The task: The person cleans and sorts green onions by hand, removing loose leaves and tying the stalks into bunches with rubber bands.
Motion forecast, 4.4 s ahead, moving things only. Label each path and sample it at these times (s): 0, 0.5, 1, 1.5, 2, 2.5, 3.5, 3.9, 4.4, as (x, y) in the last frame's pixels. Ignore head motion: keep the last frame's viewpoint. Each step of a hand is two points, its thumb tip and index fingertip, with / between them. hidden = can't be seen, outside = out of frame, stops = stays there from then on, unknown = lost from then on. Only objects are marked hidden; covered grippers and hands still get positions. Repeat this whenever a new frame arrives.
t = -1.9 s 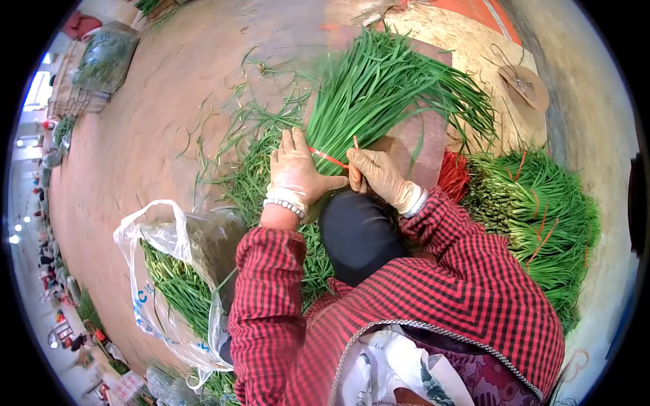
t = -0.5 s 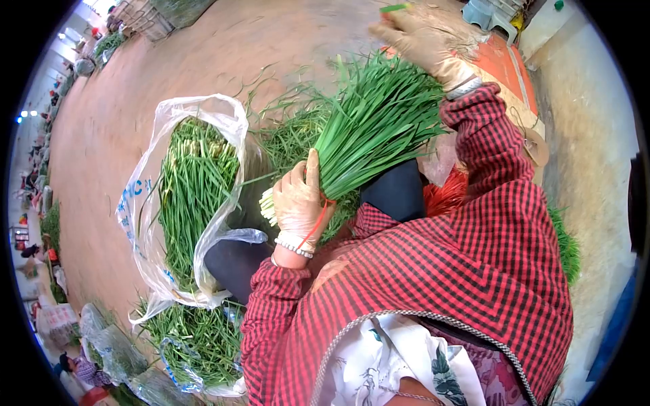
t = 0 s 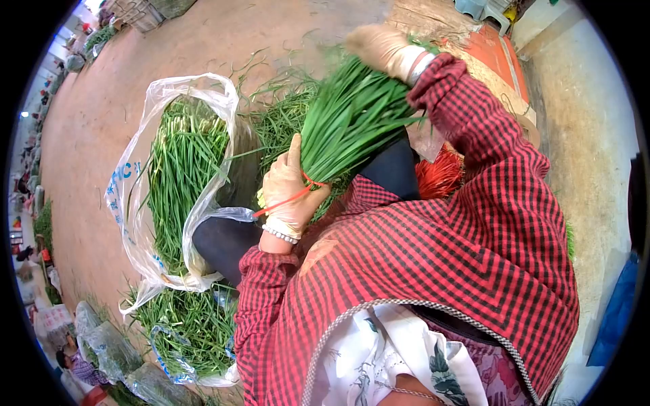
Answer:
tied bunch of green onions: (340, 132) (331, 127) (330, 125) (319, 129) (283, 138) (348, 98) (569, 235) (540, 263) hidden
left hand: (323, 184)/(297, 136) (322, 185)/(288, 142) (322, 187)/(288, 146) (319, 186)/(282, 150) (282, 168)/(296, 164) (279, 125)/(275, 118) (463, 141)/(455, 138) (352, 99)/(350, 103) (297, 144)/(302, 146)
right hand: (353, 45)/(354, 43) (350, 104)/(356, 93) (369, 52)/(370, 42) (353, 104)/(356, 99) (364, 132)/(323, 98) (360, 133)/(331, 64) (598, 233)/(603, 238) (559, 259)/(562, 268) (454, 140)/(455, 141)

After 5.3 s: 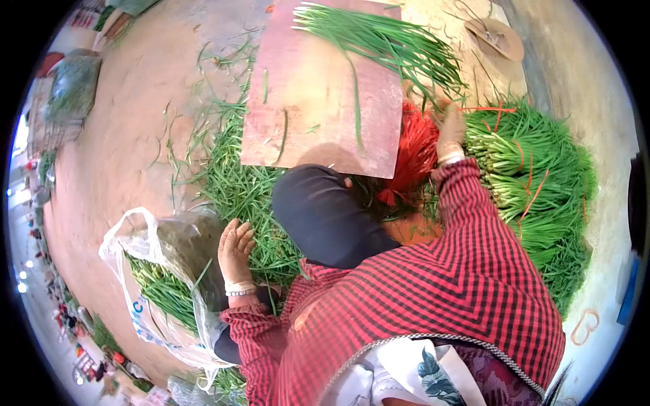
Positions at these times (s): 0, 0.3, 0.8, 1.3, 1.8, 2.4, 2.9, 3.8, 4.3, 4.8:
red tie band: (485, 109) (474, 38) (271, 118) (286, 94) stops
loose bunch of green onions: hidden hidden hidden hidden (163, 289) (156, 296) (154, 299) (190, 381) (176, 375) (223, 290)
left hand: (232, 230)/(236, 219) (230, 236)/(234, 225) (199, 315)/(196, 302) (177, 303)/(150, 307) (149, 288)/(138, 286) (167, 299)/(156, 300) (166, 309)/(149, 307) outside/(181, 403) (165, 395)/(156, 390) (219, 306)/(227, 283)
right hand: (455, 103)/(445, 100) (425, 35)/(412, 18) (308, 96)/(298, 85) (167, 303)/(157, 287) (151, 290)/(136, 268) (141, 312)/(130, 293) (138, 320)/(135, 298) (150, 300)/(145, 284) (190, 396)/(137, 379) (246, 312)/(235, 267)

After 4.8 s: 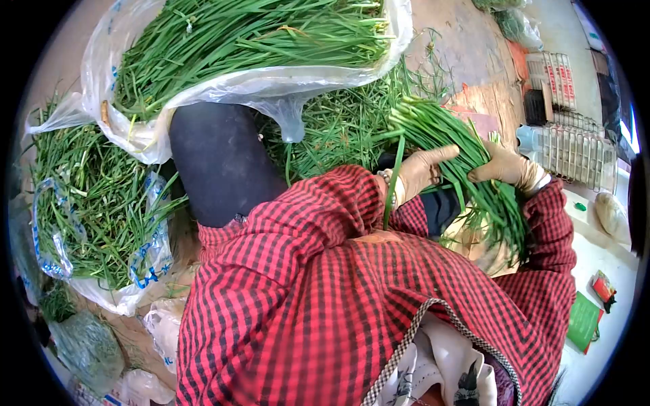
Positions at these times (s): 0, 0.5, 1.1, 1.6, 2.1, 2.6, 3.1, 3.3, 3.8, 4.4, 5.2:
loose bunch of green onions: (457, 147) (418, 110) (414, 108) (422, 97) (429, 134) (363, 130) (312, 152) (322, 178) (323, 155) (336, 169) (307, 128)
left hand: (453, 147)/(460, 150) (441, 119)/(450, 126) (429, 150)/(437, 156) (410, 103)/(438, 124) (442, 178)/(443, 171) (374, 229)/(374, 187) (316, 235)/(309, 209) (335, 259)/(335, 224) (338, 272)/(323, 223) (345, 272)/(337, 227) (295, 224)/(290, 176)
right hand: (468, 179)/(457, 150) (414, 103)/(416, 117) (446, 113)/(442, 104) (442, 145)/(442, 123) (455, 168)/(437, 152) (441, 67)/(435, 59) (432, 179)/(443, 138) (385, 192)/(390, 175) (452, 101)/(448, 89) (445, 99)/(437, 91) (444, 131)/(450, 112)

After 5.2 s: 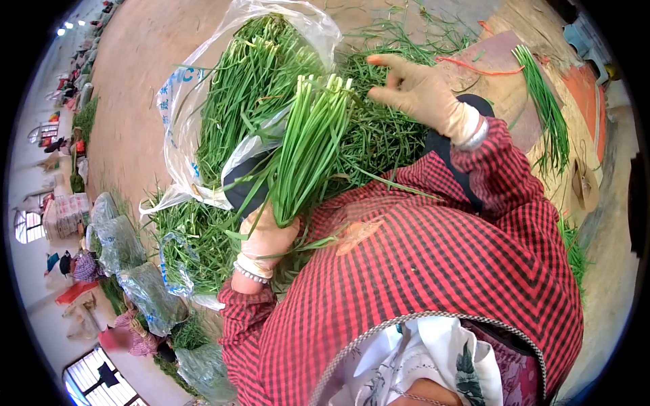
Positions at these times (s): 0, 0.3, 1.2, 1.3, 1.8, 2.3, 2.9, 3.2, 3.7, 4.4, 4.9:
loose bunch of green onions: (307, 152) (313, 151) (287, 147) (284, 151) (288, 178) (299, 199) (314, 172) (307, 176) (291, 173) (289, 176) (298, 175)
left hand: (298, 219)/(285, 189) (299, 216)/(282, 175) (256, 200)/(240, 169) (252, 203)/(236, 172) (251, 216)/(239, 183) (276, 216)/(266, 184) (257, 212)/(256, 177) (259, 209)/(246, 179) (245, 215)/(230, 188) (243, 218)/(238, 184) (256, 213)/(237, 190)
right hand: (375, 93)/(376, 72) (346, 112)/(353, 86) (376, 94)/(369, 98) (386, 86)/(380, 81) (373, 106)/(372, 104) (292, 203)/(279, 194) (356, 67)/(344, 98) (454, 23)/(433, 38) (336, 146)/(328, 147) (310, 176)/(319, 172) (327, 139)/(322, 139)

